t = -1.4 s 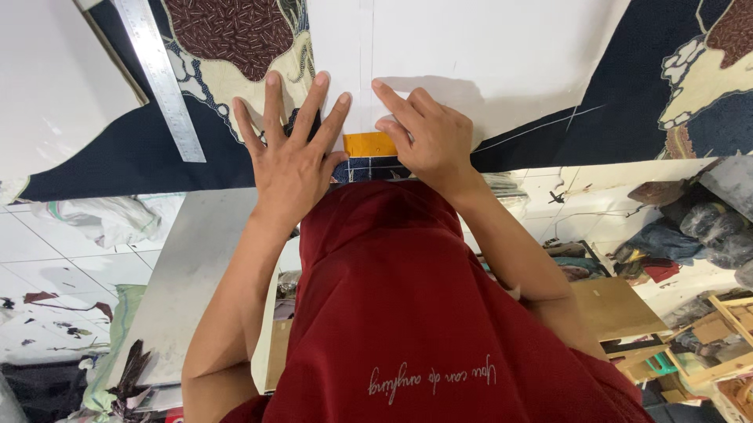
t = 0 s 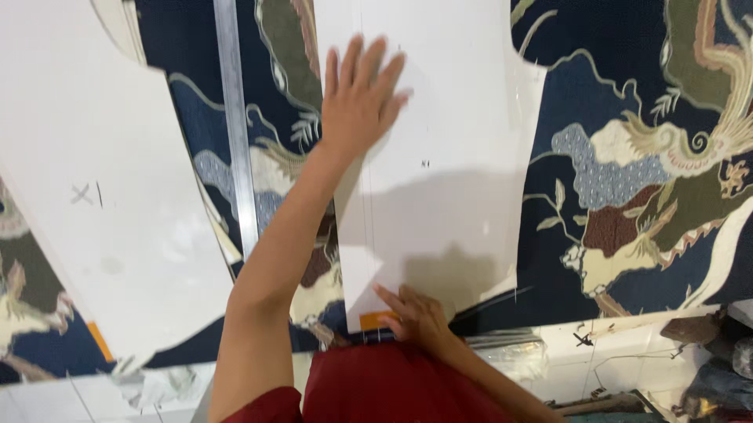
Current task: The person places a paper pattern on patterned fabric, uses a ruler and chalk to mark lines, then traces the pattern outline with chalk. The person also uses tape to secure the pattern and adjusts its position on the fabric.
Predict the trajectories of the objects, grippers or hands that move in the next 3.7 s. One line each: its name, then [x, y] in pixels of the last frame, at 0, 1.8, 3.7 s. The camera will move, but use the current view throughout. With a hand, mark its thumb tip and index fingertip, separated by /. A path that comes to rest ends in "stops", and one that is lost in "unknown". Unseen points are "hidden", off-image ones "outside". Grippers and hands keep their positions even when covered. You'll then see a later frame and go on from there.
left hand: [405, 96]/[401, 56] outside outside
right hand: [383, 321]/[378, 285] outside outside

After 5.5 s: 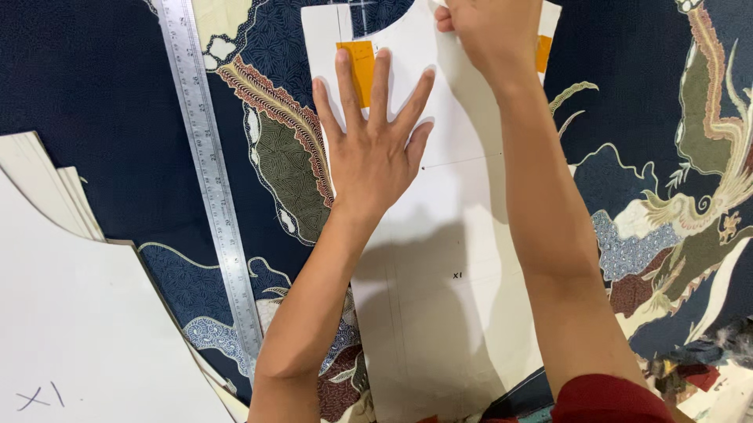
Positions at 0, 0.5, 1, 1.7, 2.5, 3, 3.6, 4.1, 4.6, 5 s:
large white tailor's chalk: hidden hidden hidden [509, 264] [541, 215] outside hidden hidden outside [590, 47]
left hand: [429, 118]/[428, 70] [426, 116]/[427, 69] [424, 117]/[426, 72] [429, 138]/[430, 96] [517, 67]/[532, 12] [521, 51]/outside [518, 48]/outside [519, 51]/outside [521, 60]/outside [524, 66]/outside

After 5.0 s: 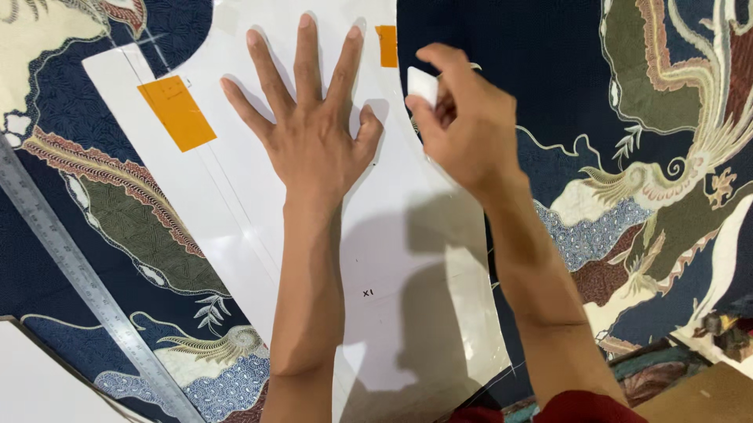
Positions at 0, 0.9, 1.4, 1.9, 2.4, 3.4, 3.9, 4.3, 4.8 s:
large white tailor's chalk: [421, 86] [422, 113] [423, 125] [478, 158] [518, 246] [500, 168] [521, 277] [575, 382] [530, 412]
left hand: [364, 114]/[357, 38] [360, 115]/[355, 45] [374, 111]/[359, 47] [378, 114]/[362, 50] [440, 198]/[457, 190] [450, 228]/[467, 197] unknown
right hand: [409, 101]/[424, 61] [410, 24]/[428, 9] [408, 136]/[418, 112] [509, 161]/[484, 157] [510, 249]/[518, 232] [491, 166]/[506, 153] [515, 282]/[525, 273] [569, 382]/[573, 371] [531, 418]/[520, 408]

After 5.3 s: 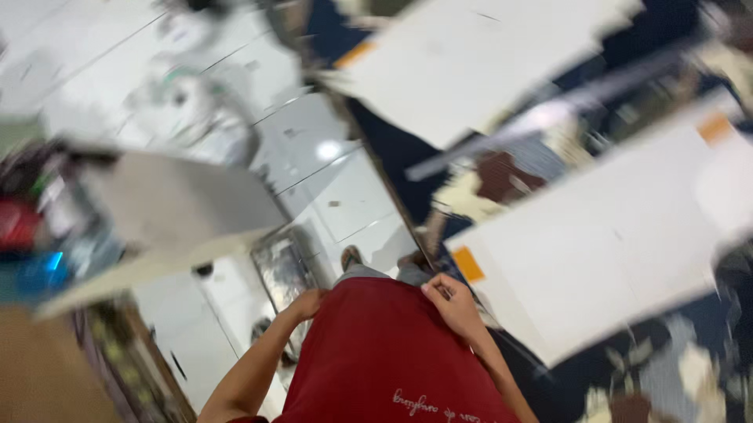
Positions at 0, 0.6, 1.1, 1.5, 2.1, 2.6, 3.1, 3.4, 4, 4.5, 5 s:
small white chalk fragment: hidden hidden [127, 300] [127, 300] [124, 303] [114, 303] hidden hidden hidden [53, 385] [53, 385]
small thin white chalk piece: hidden hidden hidden hidden hidden hidden hidden [125, 285] [162, 302] [204, 323] [227, 341]
left hand: [338, 298]/[335, 292] [161, 303]/[158, 301] [138, 299]/[118, 301] [128, 299]/[125, 298] [124, 304]/[127, 297] [124, 306]/[125, 298] [130, 299]/[122, 298] [133, 284]/[123, 287] [112, 296]/[118, 294] [195, 327]/[205, 328] [218, 344]/[231, 339]
right hand: [426, 289]/[427, 293] [389, 304]/[397, 302] [378, 296]/[384, 292] [374, 297]/[380, 292] [370, 293]/[376, 286] [370, 289]/[375, 283] [371, 290]/[376, 283] [372, 288]/[377, 281] [366, 281]/[370, 274] [226, 337]/[206, 336] [227, 342]/[221, 340]

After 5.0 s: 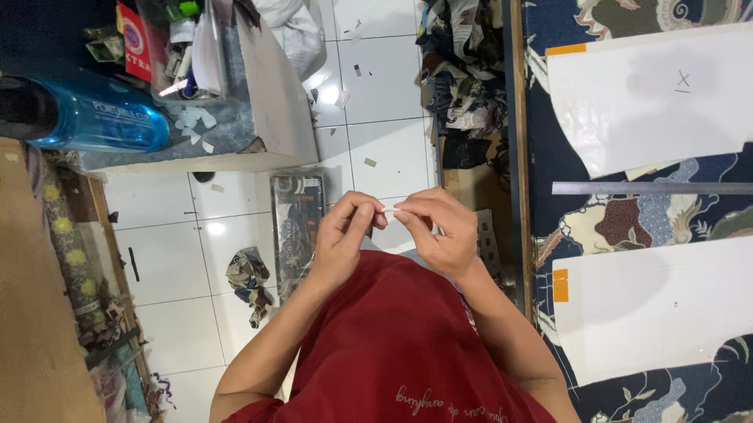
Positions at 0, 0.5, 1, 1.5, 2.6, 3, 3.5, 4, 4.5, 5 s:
large white tailor's chalk: hidden [441, 225] [431, 222] [415, 210] [590, 326] [658, 371] outside outside outside hidden
small thin white chalk piece: [389, 210] [386, 214] [388, 212] [384, 199] [481, 221] [645, 334] outside outside outside outside
left hand: [370, 209]/[379, 213] [374, 218]/[378, 220] [376, 218]/[378, 213] [226, 116]/[210, 114] [468, 213]/[469, 211] [638, 328]/[641, 323] [745, 373]/[747, 366] outside stops
right hand: [396, 210]/[398, 204] [405, 216]/[398, 210] [397, 211]/[395, 205] [385, 204]/[385, 194] [491, 230]/[498, 224] [643, 341]/[644, 336] outside outside outside outside

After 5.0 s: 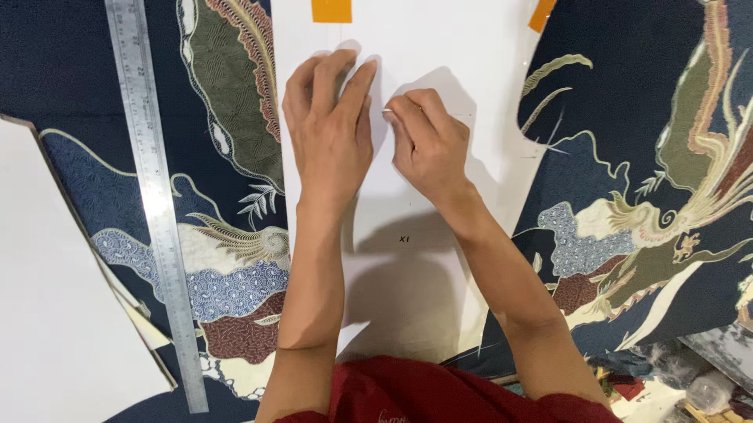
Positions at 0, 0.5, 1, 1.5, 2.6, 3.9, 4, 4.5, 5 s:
white paper shirt-front pattern with orange tape tabs: [404, 197] [404, 197] [404, 197] [404, 197] [393, 345] outside stops
large white tailor's chalk: hidden hidden hidden [545, 229] outside outside outside outside hidden
small thin white chalk piece: [387, 110] [487, 108] [474, 103] hidden hidden outside outside hidden hidden
left hand: [367, 99]/[372, 64] [382, 100]/[385, 58] [381, 96]/[386, 57] [367, 127]/[376, 85] [329, 388]/[313, 358] outside outside outside outside
right hand: [397, 109]/[397, 106] [491, 108]/[492, 109] [478, 102]/[479, 100] [532, 203]/[531, 207] outside outside outside outside outside/[448, 406]

